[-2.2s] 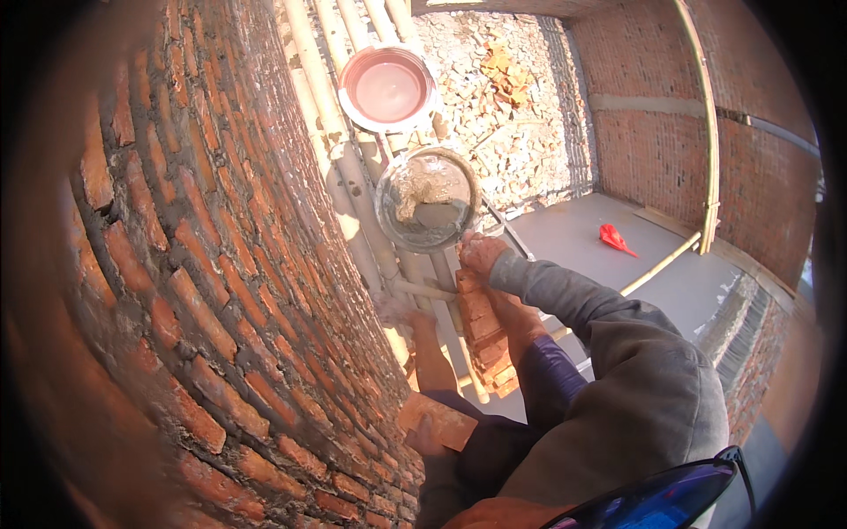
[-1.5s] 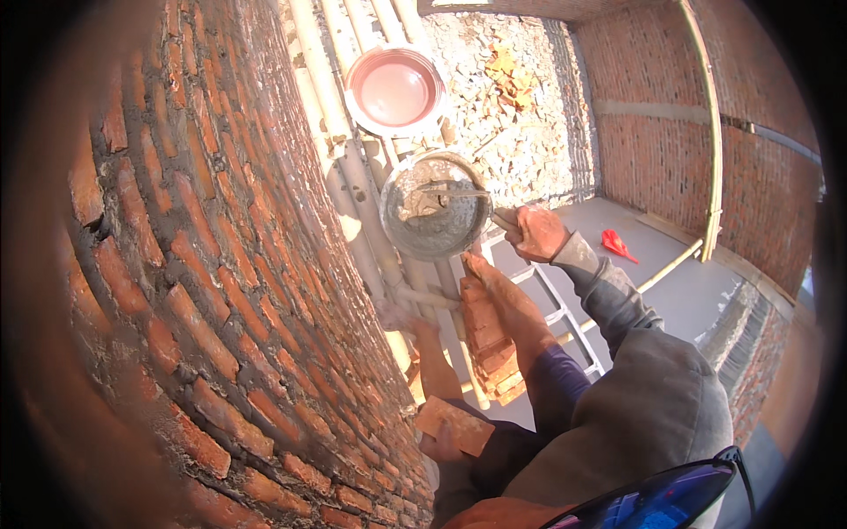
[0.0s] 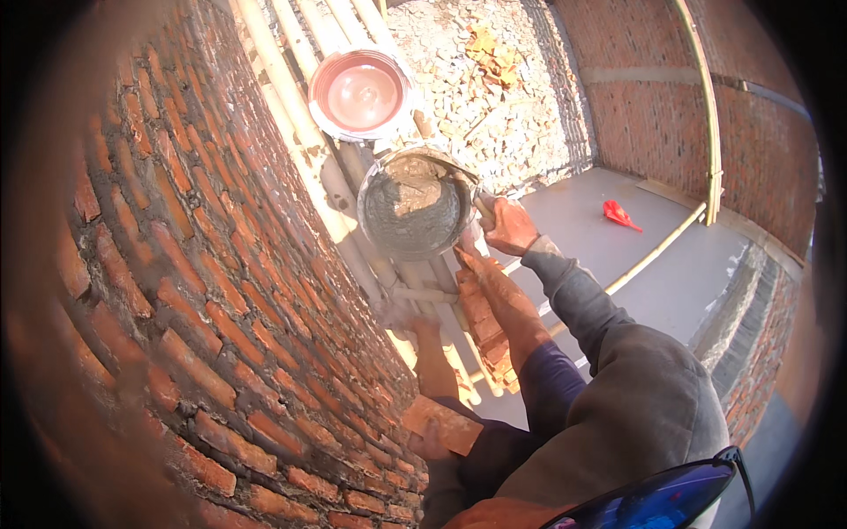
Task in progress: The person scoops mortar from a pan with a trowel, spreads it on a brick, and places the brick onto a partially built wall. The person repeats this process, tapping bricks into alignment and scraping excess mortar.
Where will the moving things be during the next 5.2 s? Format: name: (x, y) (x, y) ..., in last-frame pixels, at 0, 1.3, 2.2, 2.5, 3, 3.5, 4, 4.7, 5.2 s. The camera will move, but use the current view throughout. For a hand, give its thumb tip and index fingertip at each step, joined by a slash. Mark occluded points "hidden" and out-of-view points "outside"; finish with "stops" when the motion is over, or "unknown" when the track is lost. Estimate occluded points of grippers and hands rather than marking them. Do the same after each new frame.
steel trowel with wooden handle: (463, 179) (412, 227) (446, 208) (422, 191) (462, 181) (418, 234) (412, 200) (418, 219) (421, 222)
right hand: (472, 229)/(475, 210) (425, 264)/(425, 253) (483, 258)/(473, 232) (433, 200)/(444, 186) (480, 220)/(479, 229) (439, 279)/(440, 265) (407, 242)/(405, 229) (419, 242)/(424, 247) (437, 257)/(444, 249)

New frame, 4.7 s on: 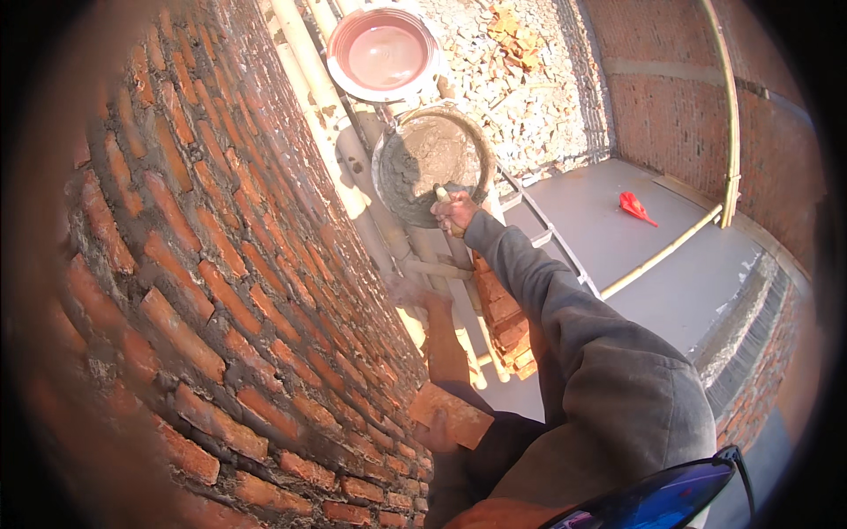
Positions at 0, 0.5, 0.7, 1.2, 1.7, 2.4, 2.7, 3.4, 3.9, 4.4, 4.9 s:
steel trowel with wooden handle: (438, 186) (442, 189) (454, 195) (458, 182) (462, 192) (487, 157) (480, 195) (484, 189) (494, 180) stops
red clay brick: (453, 417) (451, 414) (450, 411) (448, 409) (436, 403) (442, 411) (441, 414) (435, 407) (427, 425) (440, 410) (439, 406)
pink plastic water bucket: (383, 53) (383, 53) (383, 53) (383, 53) (383, 53) (383, 53) (383, 53) (383, 53) (383, 52) (417, 43) (456, 93)
left hand: (440, 410)/(435, 398) (441, 407)/(435, 395) (439, 405)/(435, 394) (437, 401)/(430, 390) (422, 399)/(415, 391) (429, 414)/(413, 403) (428, 410)/(425, 398) (423, 400)/(420, 388) (420, 426)/(415, 413) (431, 407)/(425, 393) (433, 403)/(424, 388)
right hand: (437, 211)/(442, 217) (456, 228)/(463, 221) (472, 242)/(478, 231) (481, 240)/(484, 231) (473, 253)/(475, 240) (512, 204)/(522, 198) (471, 215)/(481, 215) (489, 216)/(492, 202) (416, 61)/(429, 65) (471, 50)/(479, 47) (512, 83)/(507, 75)

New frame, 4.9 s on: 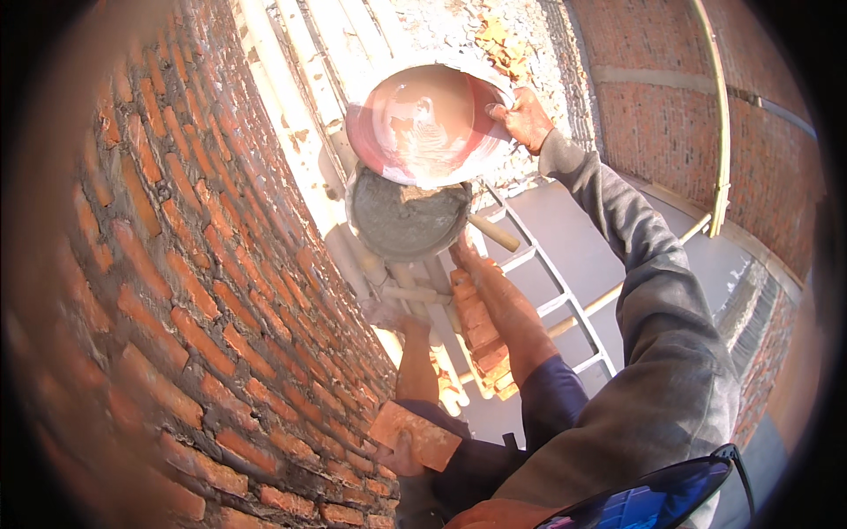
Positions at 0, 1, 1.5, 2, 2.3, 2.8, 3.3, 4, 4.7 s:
steel trowel with wooden handle: (471, 218) (471, 218) (471, 218) (440, 201) (412, 170) (407, 226) (460, 217) (419, 201) (414, 208)
red clay brick: (414, 436) (425, 439) (433, 434) (427, 433) (425, 437) stops
pink plastic water bucket: (427, 123) (349, 54) (347, 62) stops
left hand: (408, 434)/(400, 419) (416, 436)/(404, 421) (423, 431)/(418, 417) (418, 431)/(410, 415) (415, 433)/(408, 415) (417, 435)/(400, 422) (410, 431)/(403, 418) (416, 436)/(410, 417) (414, 436)/(412, 421)
right hand: (492, 106)/(487, 97) (395, 64)/(396, 65) (444, 110)/(459, 98) (483, 258)/(481, 246) (428, 195)/(427, 182) (421, 254)/(418, 247) (470, 256)/(469, 264) (416, 258)/(420, 250) (403, 220)/(412, 216)

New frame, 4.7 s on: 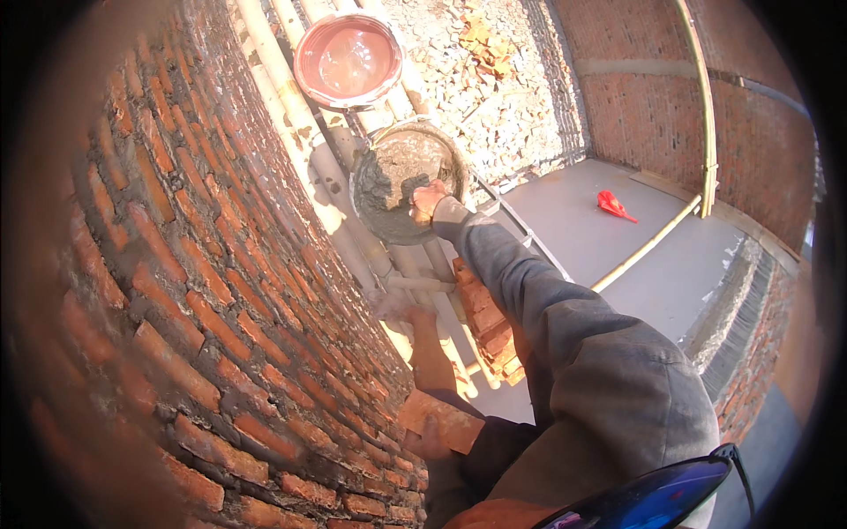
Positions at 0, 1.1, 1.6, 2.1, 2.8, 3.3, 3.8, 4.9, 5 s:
steel trowel with wooden handle: (414, 198) (437, 187) (448, 197) (423, 201) (430, 193) (412, 198) (412, 205) (389, 173) (374, 175)
right hand: (404, 210)/(412, 207) (413, 236)/(418, 227) (492, 254)/(483, 225) (437, 227)/(433, 226) (455, 237)/(450, 227) (432, 225)/(428, 226) (411, 233)/(417, 226) (407, 187)/(404, 175) (395, 197)/(390, 188)

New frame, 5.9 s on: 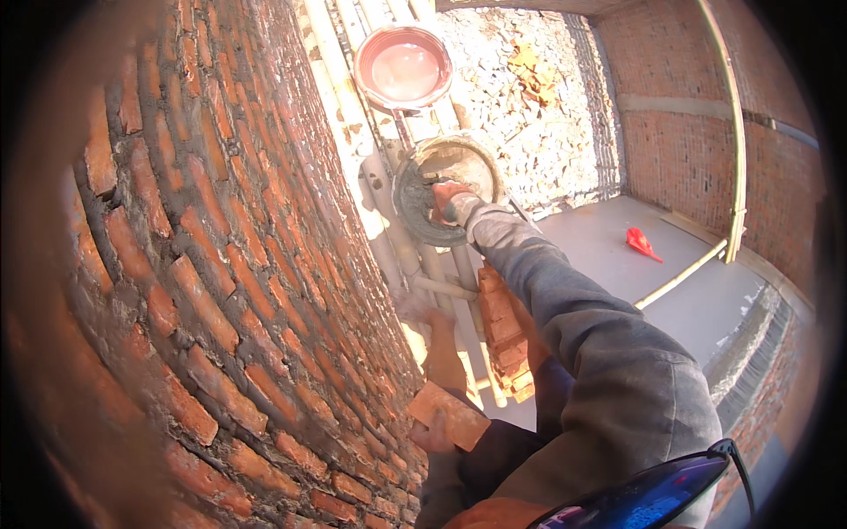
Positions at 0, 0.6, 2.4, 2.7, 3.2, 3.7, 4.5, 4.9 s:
steel trowel with wooden handle: (431, 181) (443, 215) (441, 207) (500, 190) (465, 217) (447, 198) (471, 221) (470, 212)
red clay brick: (449, 417) (454, 418) (437, 419) (441, 418) (442, 416) (434, 417) (430, 423) (422, 418)
left hand: (437, 409)/(432, 398) (445, 411)/(439, 398) (429, 414)/(424, 403) (431, 410)/(419, 398) (432, 409)/(426, 399) (423, 409)/(419, 397) (416, 417)/(413, 406) (412, 413)/(410, 401)
right hand: (450, 209)/(451, 199) (493, 244)/(477, 220) (459, 259)/(459, 253) (514, 247)/(522, 236) (468, 256)/(468, 245) (453, 221)/(454, 215) (468, 232)/(483, 235) (486, 244)/(492, 227)

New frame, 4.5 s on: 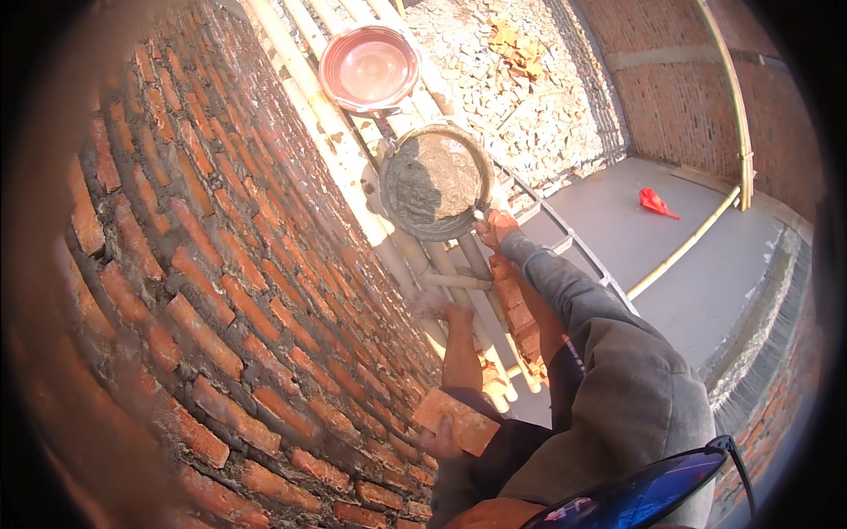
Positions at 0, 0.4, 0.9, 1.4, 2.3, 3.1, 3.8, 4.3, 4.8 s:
steel trowel with wooden handle: (471, 209) (468, 200) (559, 224) hidden hidden (402, 474) (481, 202) (532, 206) hidden
red clay brick: (457, 422) (447, 417) (425, 386) (478, 408) hidden hidden hidden (487, 501) (447, 527)
left hand: (441, 417)/(437, 406) (436, 414)/(433, 402) (399, 389)/(403, 374) (479, 413)/(482, 406) (503, 414)/(500, 399) (475, 464)/(465, 452) (473, 305)/(458, 295) (480, 488)/(469, 477) outside/(435, 527)
right hand: (470, 221)/(486, 221) (489, 230)/(493, 212) (656, 242)/(647, 221) unknown

